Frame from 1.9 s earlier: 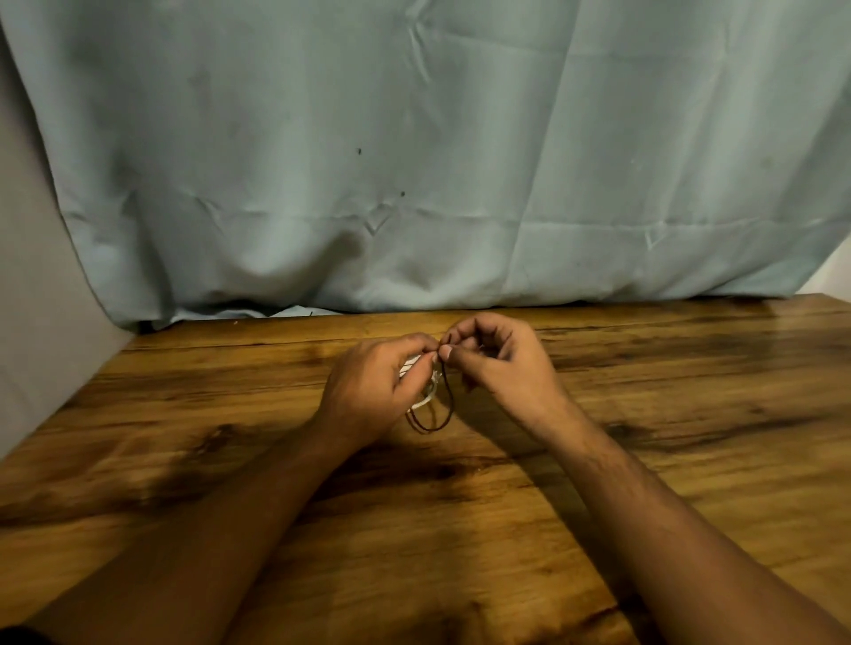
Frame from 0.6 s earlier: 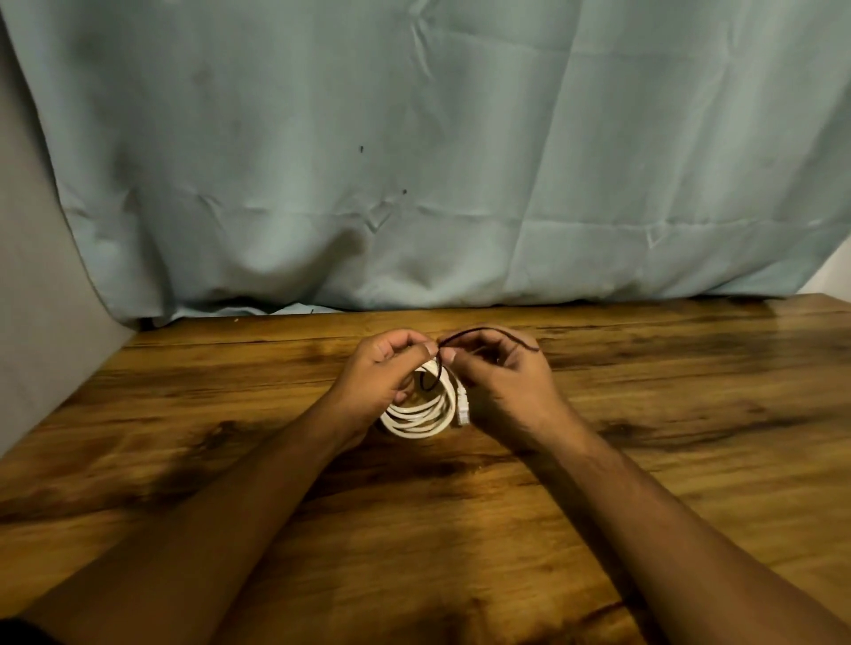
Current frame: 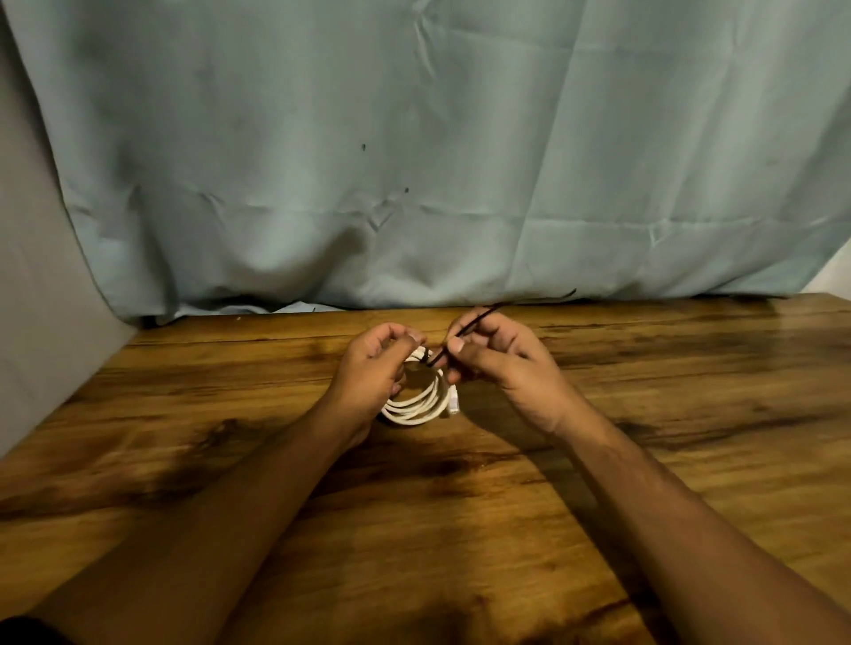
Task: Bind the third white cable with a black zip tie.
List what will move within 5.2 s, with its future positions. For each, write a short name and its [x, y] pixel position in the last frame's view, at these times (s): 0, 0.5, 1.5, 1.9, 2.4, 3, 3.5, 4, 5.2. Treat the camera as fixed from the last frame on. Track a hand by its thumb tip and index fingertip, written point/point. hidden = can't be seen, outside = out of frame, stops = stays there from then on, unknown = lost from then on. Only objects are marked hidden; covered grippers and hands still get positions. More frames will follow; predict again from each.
coiled white cable: [416, 391] [446, 403] [483, 414] [467, 403] [446, 392] [444, 399] [473, 408] [447, 393] [470, 400]
black zip tie: [444, 350] [471, 355] [495, 367] [473, 367] [451, 359] [453, 362] [482, 366] [453, 358] [475, 367]
left hand: [418, 335]/[423, 341] [449, 347]/[450, 365] [495, 392]/[500, 370] [468, 374]/[472, 367] [446, 346]/[453, 358] [440, 348]/[447, 368] [476, 370]/[479, 355] [442, 349]/[451, 357] [465, 354]/[476, 347]
right hand: [452, 344]/[451, 340] [491, 325]/[493, 324] [486, 370]/[489, 359] [469, 353]/[470, 372] [448, 389]/[439, 378] [451, 351]/[452, 354] [465, 361]/[462, 370] [457, 343]/[441, 368] [466, 357]/[463, 363]

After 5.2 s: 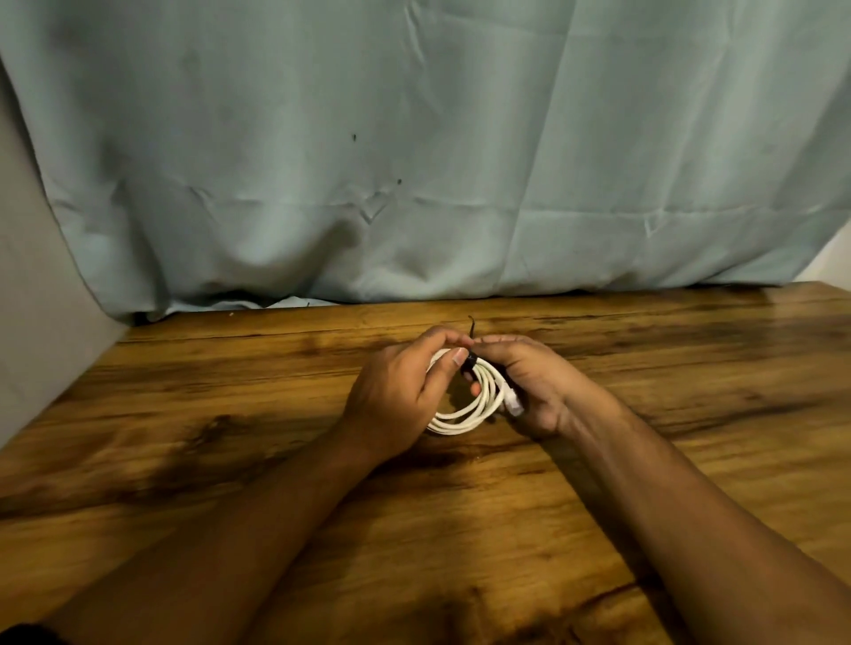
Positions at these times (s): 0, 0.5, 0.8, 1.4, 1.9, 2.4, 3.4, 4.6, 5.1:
coiled white cable: [464, 392] [466, 402] [434, 385] [438, 391] stops
black zip tie: [469, 359] [475, 375] [441, 353] [444, 358] [450, 361] [443, 345] [448, 358] stops
left hand: [459, 346]/[470, 339] [471, 358]/[479, 361] [436, 340]/[444, 349] [436, 341]/[450, 357] [435, 342]/[450, 357] [424, 336]/[436, 358] [447, 369]/[446, 367] [446, 367]/[444, 352] [444, 370]/[442, 363]
right hand: [460, 350]/[457, 356] [455, 366]/[455, 385] [426, 383]/[423, 378] [429, 391]/[428, 378] [433, 391]/[431, 381] [437, 348]/[449, 352] [446, 351]/[461, 356] [462, 349]/[469, 349] [464, 343]/[466, 346]

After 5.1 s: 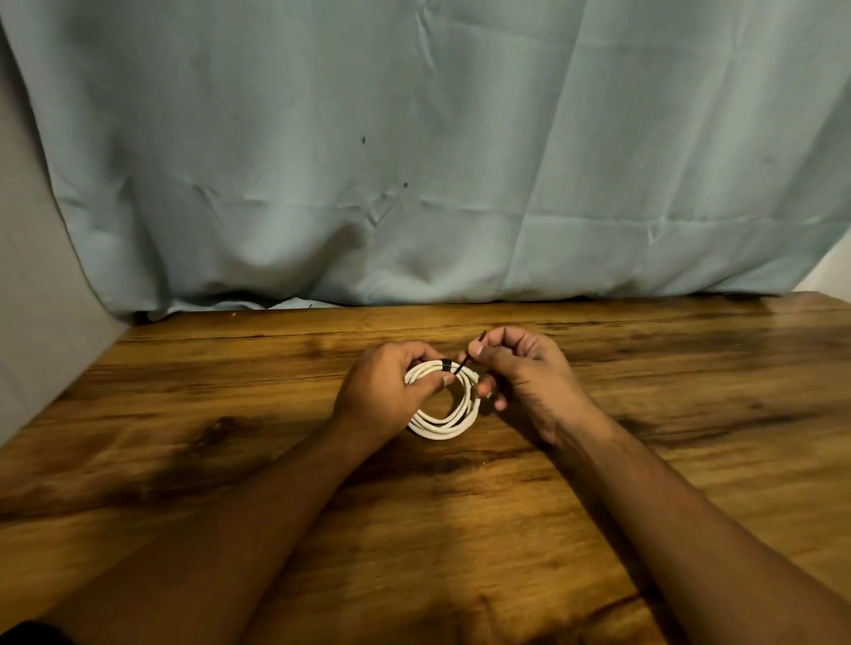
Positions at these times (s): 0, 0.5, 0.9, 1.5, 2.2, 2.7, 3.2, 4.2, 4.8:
right hand: [471, 347]/[472, 351] [465, 361]/[466, 355] [473, 375]/[468, 365] [476, 368]/[468, 368] [472, 371]/[467, 368] [471, 364]/[463, 363] [477, 368]/[470, 362] [460, 364]/[466, 352] [455, 358]/[453, 363]

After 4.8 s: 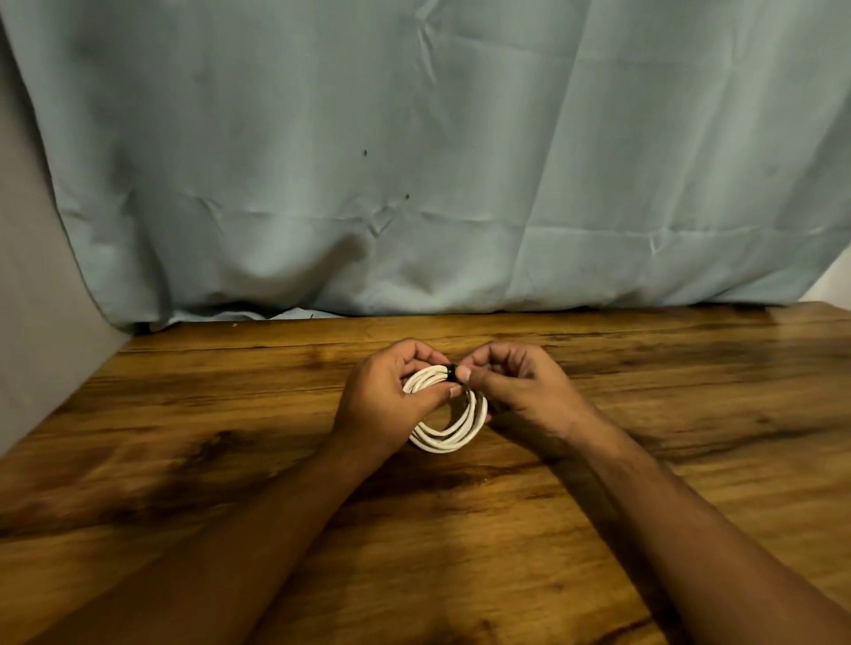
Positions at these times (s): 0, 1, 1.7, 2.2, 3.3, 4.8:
left hand: [458, 390]/[445, 365] [442, 370]/[440, 371] [434, 353]/[438, 359] [443, 373]/[441, 365] [417, 351]/[420, 358] [427, 356]/[425, 364]
right hand: [457, 372]/[455, 377] [455, 372]/[461, 371] [446, 377]/[453, 374] [451, 373]/[459, 369] [442, 379]/[448, 373] [436, 389]/[439, 372]

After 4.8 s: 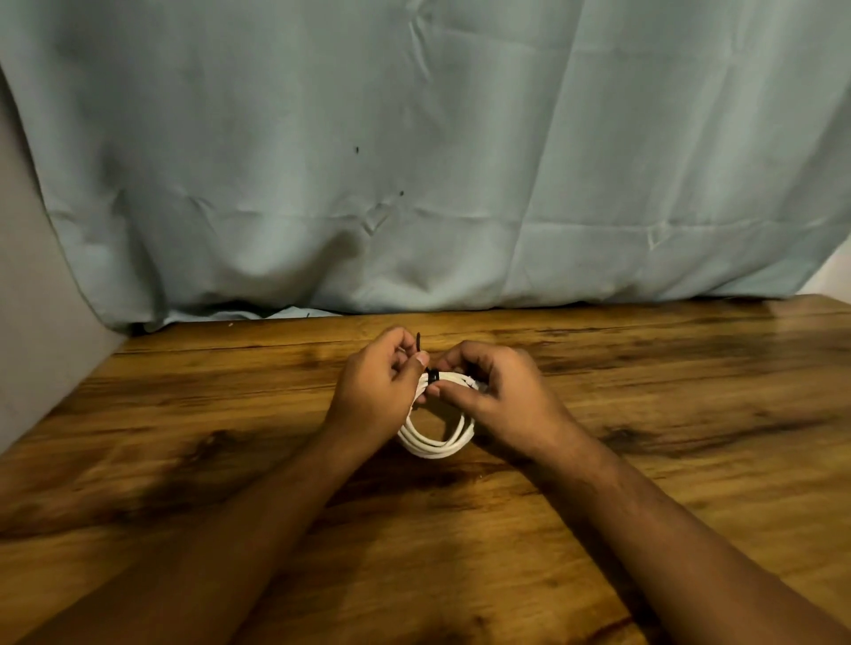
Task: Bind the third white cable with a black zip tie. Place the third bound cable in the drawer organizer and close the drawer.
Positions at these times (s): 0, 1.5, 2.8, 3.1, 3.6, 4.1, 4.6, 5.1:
coiled white cable: [437, 416] [439, 418] [448, 378] [465, 392] outside hidden hidden hidden
black zip tie: [431, 374] [439, 377] [459, 346] [473, 358] outside outside hidden outside
left hand: [422, 353]/[420, 361] [433, 365]/[428, 370] [430, 369]/[429, 356] [445, 384]/[442, 368] [794, 505]/[773, 482] outside outside outside
right hand: [431, 386]/[434, 369] [432, 389]/[434, 378] [464, 360]/[460, 350] [486, 374]/[475, 365] outside/[833, 507] outside outside outside

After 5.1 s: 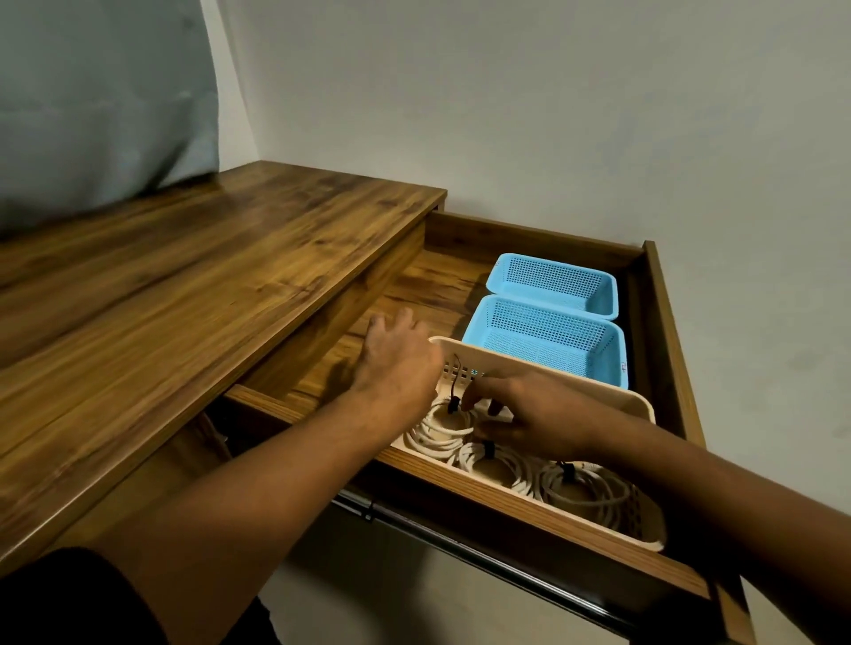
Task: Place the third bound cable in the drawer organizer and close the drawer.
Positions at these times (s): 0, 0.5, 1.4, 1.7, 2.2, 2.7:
coiled white cable: [440, 428] [445, 449] [445, 449] [445, 449] [445, 449] hidden
wooden drawer: [485, 379] [485, 379] [506, 430] [473, 428] [372, 357] [293, 334]
left hand: [438, 392]/[434, 359] [440, 430]/[427, 380] outside/[757, 568] outside/[694, 550] [433, 509]/[440, 445] [246, 398]/[271, 373]
right hand: [476, 428]/[463, 404] [499, 442]/[468, 419] [699, 472]/[685, 407] [649, 465]/[645, 391] [468, 409]/[463, 333] [322, 377]/[320, 305]

